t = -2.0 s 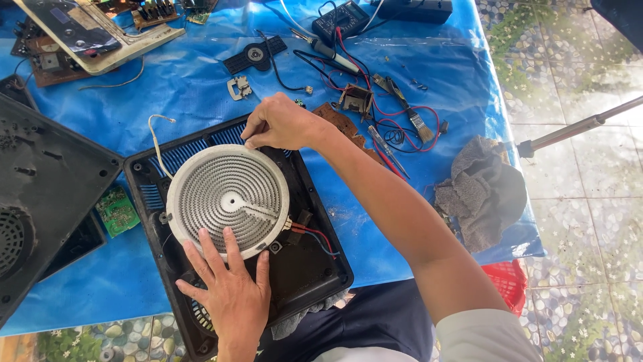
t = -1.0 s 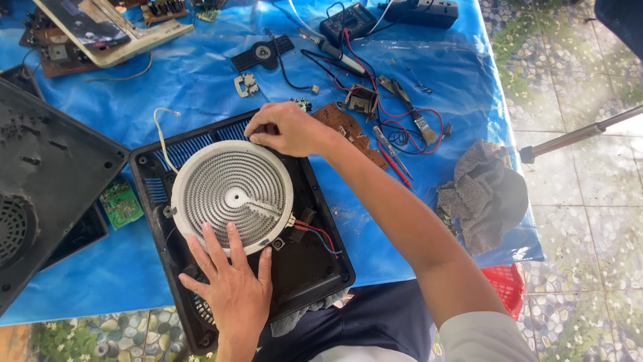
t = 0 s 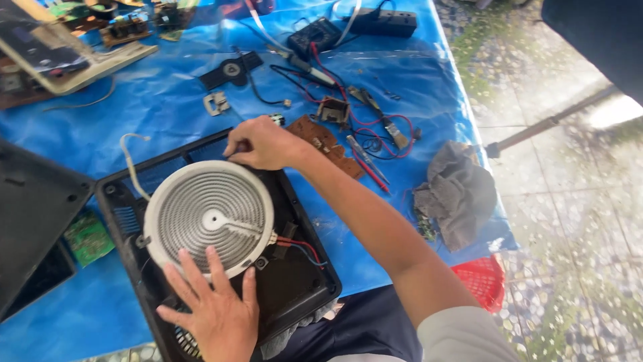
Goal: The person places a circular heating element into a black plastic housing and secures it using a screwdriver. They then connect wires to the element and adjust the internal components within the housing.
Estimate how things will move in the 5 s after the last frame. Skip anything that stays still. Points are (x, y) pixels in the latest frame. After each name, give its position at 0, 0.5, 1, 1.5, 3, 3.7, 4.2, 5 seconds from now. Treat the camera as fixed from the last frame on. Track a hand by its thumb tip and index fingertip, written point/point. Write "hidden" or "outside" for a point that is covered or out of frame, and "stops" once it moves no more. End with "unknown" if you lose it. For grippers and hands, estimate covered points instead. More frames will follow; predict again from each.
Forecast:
right hand: (228, 158)/(231, 158) (231, 157)/(233, 157) (231, 157)/(222, 156) (277, 141)/(265, 124) (307, 260)/(297, 255) (267, 266)/(265, 264) (257, 282)/(253, 265) (259, 273)/(268, 269)

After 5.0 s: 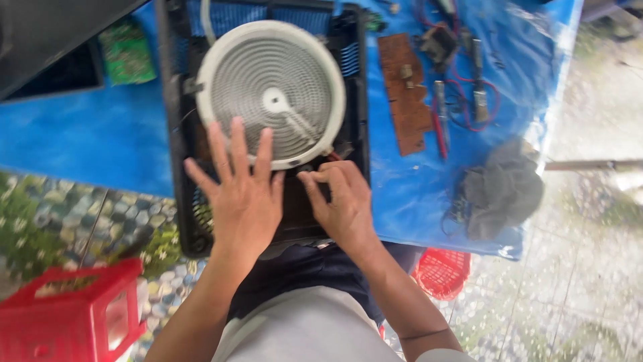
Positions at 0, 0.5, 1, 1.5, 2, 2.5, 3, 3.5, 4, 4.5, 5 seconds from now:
clear-handled tester screwdriver: (442, 111) (442, 111) (442, 111) (442, 111) (442, 111) (442, 111) (442, 111) (441, 99) (491, 116) (508, 123) (530, 110)
left hand: (282, 172)/(270, 129) (279, 170)/(269, 129) (275, 169)/(265, 127) (275, 170)/(259, 133) (278, 170)/(259, 133) (278, 169)/(260, 131) (285, 212)/(261, 163) (347, 301)/(353, 284) (302, 267)/(298, 245) (300, 264)/(302, 251) (288, 260)/(296, 252)
right hand: (304, 176)/(315, 177) (307, 173)/(318, 170) (308, 172)/(316, 170) (301, 174)/(311, 169) (300, 174)/(312, 172) (302, 173)/(312, 172) (443, 153)/(446, 150) (440, 103)/(449, 95) (485, 118)/(491, 106) (497, 118)/(507, 112) (510, 111)/(511, 110)

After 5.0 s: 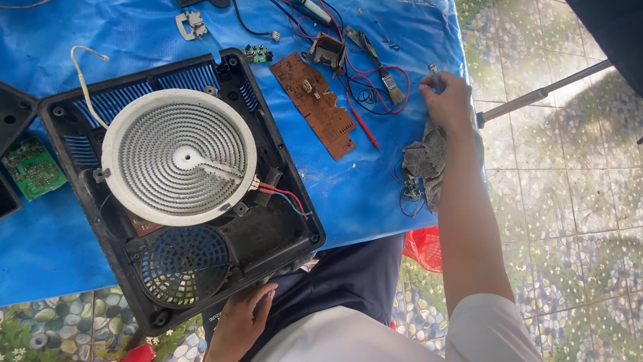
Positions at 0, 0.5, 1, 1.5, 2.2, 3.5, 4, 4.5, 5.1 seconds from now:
clear-handled tester screwdriver: (437, 79) (426, 65) (410, 71) (408, 36) (389, 23) (208, 83) (213, 80) (223, 55) (171, 34)
left hand: (271, 297)/(278, 286) (268, 293)/(273, 279) (267, 291)/(269, 273) (266, 289)/(271, 275) (249, 302)/(252, 302) (131, 259)/(84, 249) (132, 259)/(85, 250) (133, 260)/(87, 251) (126, 267)/(94, 249)
right hand: (421, 87)/(421, 85) (413, 74)/(411, 72) (402, 79)/(396, 77) (398, 41)/(401, 31) (373, 25)/(376, 27) (212, 83)/(213, 81) (207, 89)/(215, 80) (209, 63)/(206, 58) (165, 33)/outside

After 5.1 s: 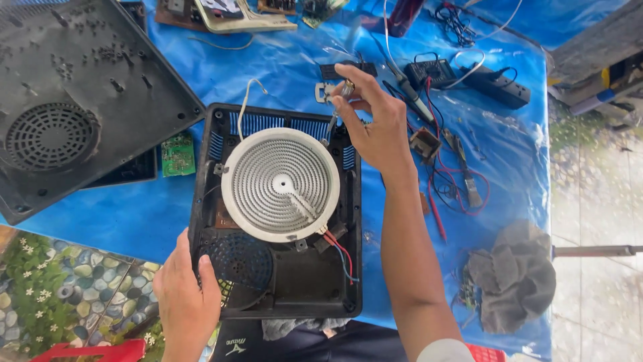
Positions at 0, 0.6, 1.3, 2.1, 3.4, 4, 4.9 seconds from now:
clear-handled tester screwdriver: (340, 103) (338, 114) (337, 119) (335, 119) (340, 124) (334, 122) (337, 119)
right hand: (335, 100)/(338, 69) (334, 113)/(329, 86) (329, 113)/(329, 93) (328, 109)/(327, 88) (335, 110)/(336, 94) (330, 120)/(327, 94) (328, 112)/(334, 87)

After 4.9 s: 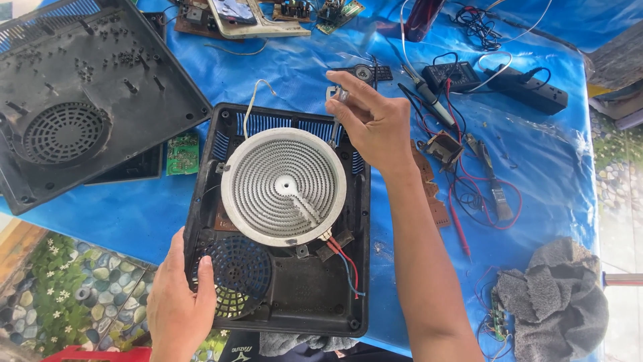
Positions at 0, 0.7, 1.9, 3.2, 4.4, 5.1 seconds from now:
right hand: (328, 106)/(333, 77) (329, 106)/(326, 78) (326, 112)/(325, 81) (330, 107)/(332, 82) (337, 102)/(337, 80) (338, 86)/(327, 59)

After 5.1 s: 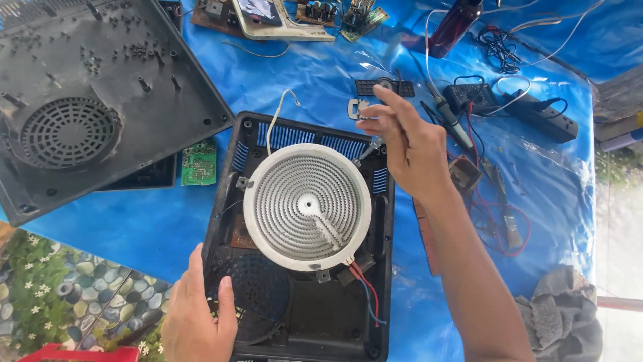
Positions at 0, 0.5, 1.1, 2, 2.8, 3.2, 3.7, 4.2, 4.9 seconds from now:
right hand: (383, 119)/(376, 90) (365, 134)/(368, 96) (366, 140)/(359, 112) (370, 129)/(367, 111) (373, 138)/(363, 118) (367, 133)/(368, 105) (369, 130)/(371, 103) (363, 140)/(358, 110) (369, 133)/(363, 112)

